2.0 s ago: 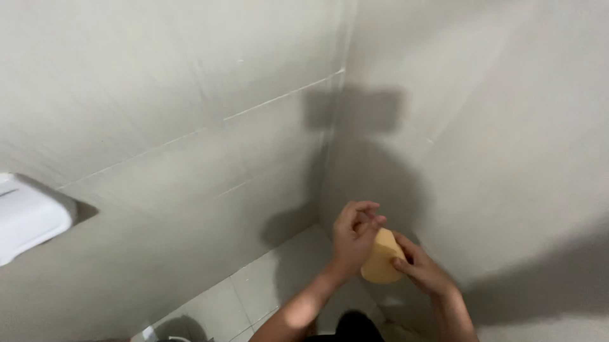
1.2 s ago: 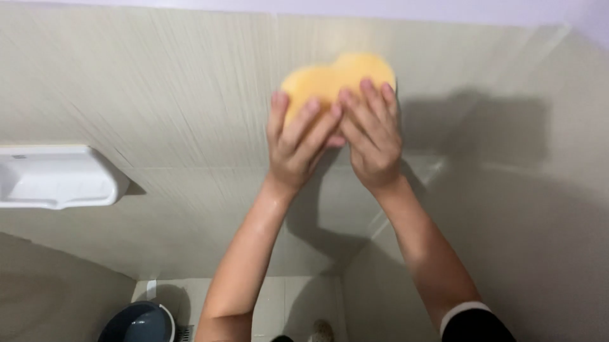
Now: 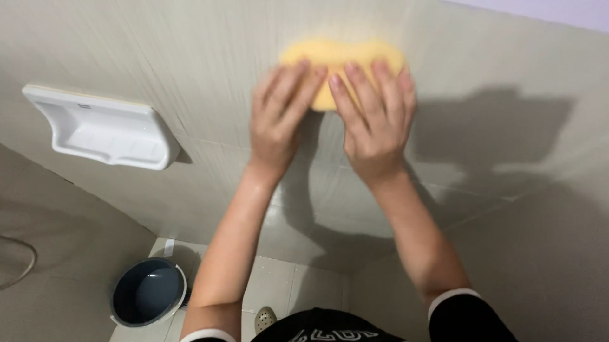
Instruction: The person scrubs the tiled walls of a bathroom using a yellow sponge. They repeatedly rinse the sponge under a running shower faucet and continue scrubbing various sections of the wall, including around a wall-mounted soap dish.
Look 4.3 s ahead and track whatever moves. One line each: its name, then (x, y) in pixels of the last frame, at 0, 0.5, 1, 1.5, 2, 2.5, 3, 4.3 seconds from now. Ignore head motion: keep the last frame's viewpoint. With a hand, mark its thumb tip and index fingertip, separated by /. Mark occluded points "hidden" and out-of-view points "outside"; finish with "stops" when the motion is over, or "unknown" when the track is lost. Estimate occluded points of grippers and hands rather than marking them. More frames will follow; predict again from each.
yellow sponge: (341, 70) (306, 184) (285, 208) (290, 69) (280, 162) (289, 136) (325, 200) (243, 195)
left hand: (308, 101)/(320, 73) (290, 194)/(298, 187) (241, 189)/(261, 185) (272, 101)/(270, 62) (269, 176)/(273, 171) (276, 166)/(281, 147) (318, 211)/(323, 208) (236, 210)/(241, 198)
right hand: (350, 109)/(335, 79) (305, 190)/(300, 188) (299, 220)/(285, 197) (318, 81)/(316, 61) (286, 166)/(276, 165) (298, 159)/(285, 154) (330, 210)/(325, 205) (257, 203)/(242, 198)

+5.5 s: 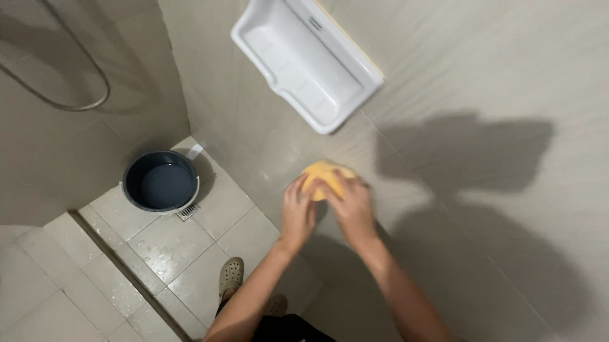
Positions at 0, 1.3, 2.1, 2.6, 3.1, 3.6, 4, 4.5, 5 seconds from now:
yellow sponge: (326, 180) (299, 137) (293, 132) (279, 166) (233, 96) (239, 90) (205, 58) (193, 84) outside
left hand: (314, 200)/(318, 181) (302, 151)/(297, 131) (294, 138)/(290, 125) (278, 170)/(274, 164) (229, 99)/(228, 99) (238, 102)/(240, 89) (205, 71)/(201, 64) (184, 97)/(185, 78) outside
right hand: (329, 191)/(320, 182) (312, 147)/(299, 139) (292, 157)/(293, 138) (283, 175)/(277, 173) (234, 107)/(231, 97) (242, 105)/(238, 97) (197, 64)/(198, 58) (208, 94)/(198, 89) outside

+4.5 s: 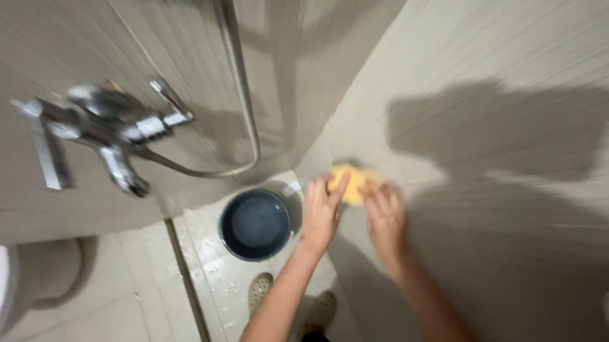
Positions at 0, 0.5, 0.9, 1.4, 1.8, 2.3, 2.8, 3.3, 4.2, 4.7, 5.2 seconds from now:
yellow sponge: (354, 184) (332, 42) (297, 132) (306, 63) (256, 129) (121, 243) (10, 132) (145, 184) (144, 200) outside (135, 209)
left hand: (335, 195)/(348, 175) (315, 73)/(325, 58) (286, 151)/(290, 136) (283, 103)/(297, 84) (248, 153)/(252, 139) (127, 272)/(97, 249) (18, 155)/(13, 150) (140, 203)/(145, 189) (134, 217)/(140, 208) outside (137, 225)/(136, 213)
right hand: (368, 202)/(359, 193) (331, 56)/(330, 52) (302, 145)/(298, 140) (305, 74)/(315, 67) (268, 141)/(259, 136) (136, 275)/(106, 264) (21, 154)/(16, 146) (146, 193)/(144, 187) (147, 208)/(141, 203) outside (142, 212)/(137, 210)

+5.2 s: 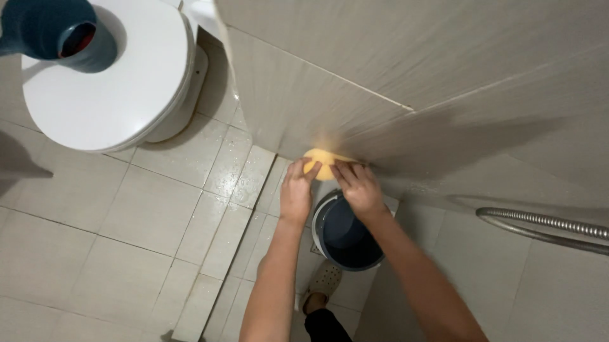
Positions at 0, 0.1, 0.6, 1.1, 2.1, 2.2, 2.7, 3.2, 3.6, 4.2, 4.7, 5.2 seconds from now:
yellow sponge: (327, 163) (329, 166) (314, 87) (286, 146) (385, 187) (451, 186) (403, 178) (437, 263) (607, 308) outside (522, 194) (430, 211)
left hand: (311, 176)/(319, 164) (306, 178)/(317, 163) (276, 103)/(298, 100) (268, 167)/(273, 148) (353, 204)/(361, 198) (402, 218)/(411, 206) (381, 187)/(386, 179) (400, 277)/(425, 263) (559, 324)/(608, 315) outside (478, 223)/(493, 208) (411, 229)/(418, 209)
right hand: (338, 174)/(333, 168) (339, 177)/(330, 169) (322, 113)/(322, 124) (291, 160)/(285, 149) (396, 212)/(391, 203) (464, 217)/(463, 212) (410, 193)/(402, 189) (455, 283)/(445, 274) (602, 327)/(602, 318) outside (522, 210)/(528, 213) (433, 220)/(429, 217)

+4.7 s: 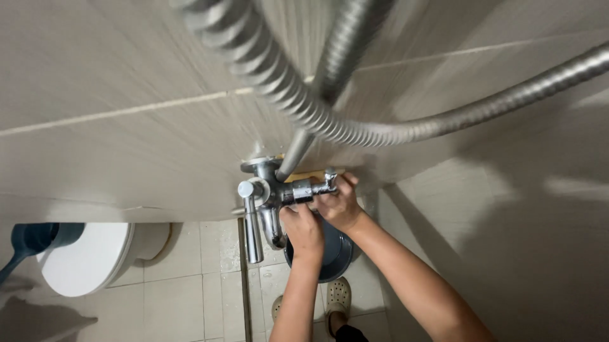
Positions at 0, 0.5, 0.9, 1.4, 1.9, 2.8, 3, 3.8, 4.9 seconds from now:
yellow sponge: (309, 177) (306, 209) (296, 266) (223, 180) (277, 212) (252, 212) (253, 217) (271, 212) (215, 232)
left hand: (300, 209)/(298, 195) (303, 228)/(296, 212) (293, 285)/(287, 266) (215, 195)/(220, 191) (269, 232)/(269, 215) (255, 223)/(256, 212) (257, 233)/(254, 220) (274, 223)/(274, 213) (223, 244)/(215, 237)
right hand: (314, 187)/(314, 187) (309, 215)/(309, 213) (316, 270)/(294, 266) (220, 204)/(215, 196) (280, 219)/(274, 214) (256, 219)/(252, 218) (249, 227)/(246, 226) (273, 219)/(267, 216) (213, 240)/(206, 240)

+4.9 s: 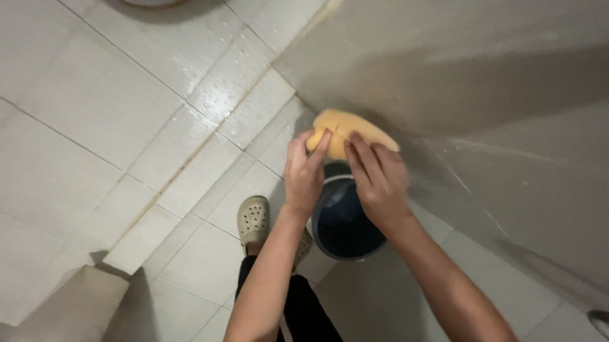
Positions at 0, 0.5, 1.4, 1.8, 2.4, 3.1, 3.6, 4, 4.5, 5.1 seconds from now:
yellow sponge: (351, 136) (318, 106) (527, 172) (458, 211) (574, 240) outside (583, 278) outside (433, 337) outside
left hand: (322, 148)/(329, 131) (309, 108)/(304, 102) (464, 166)/(474, 165) (407, 212)/(429, 197) (548, 247)/(541, 247) outside (492, 266)/(541, 255) outside (400, 334)/(429, 323) outside
right hand: (355, 154)/(344, 142) (334, 125)/(324, 111) (534, 210)/(518, 211) (476, 240)/(466, 224) (563, 274)/(559, 262) outside (607, 323)/outside outside outside unknown

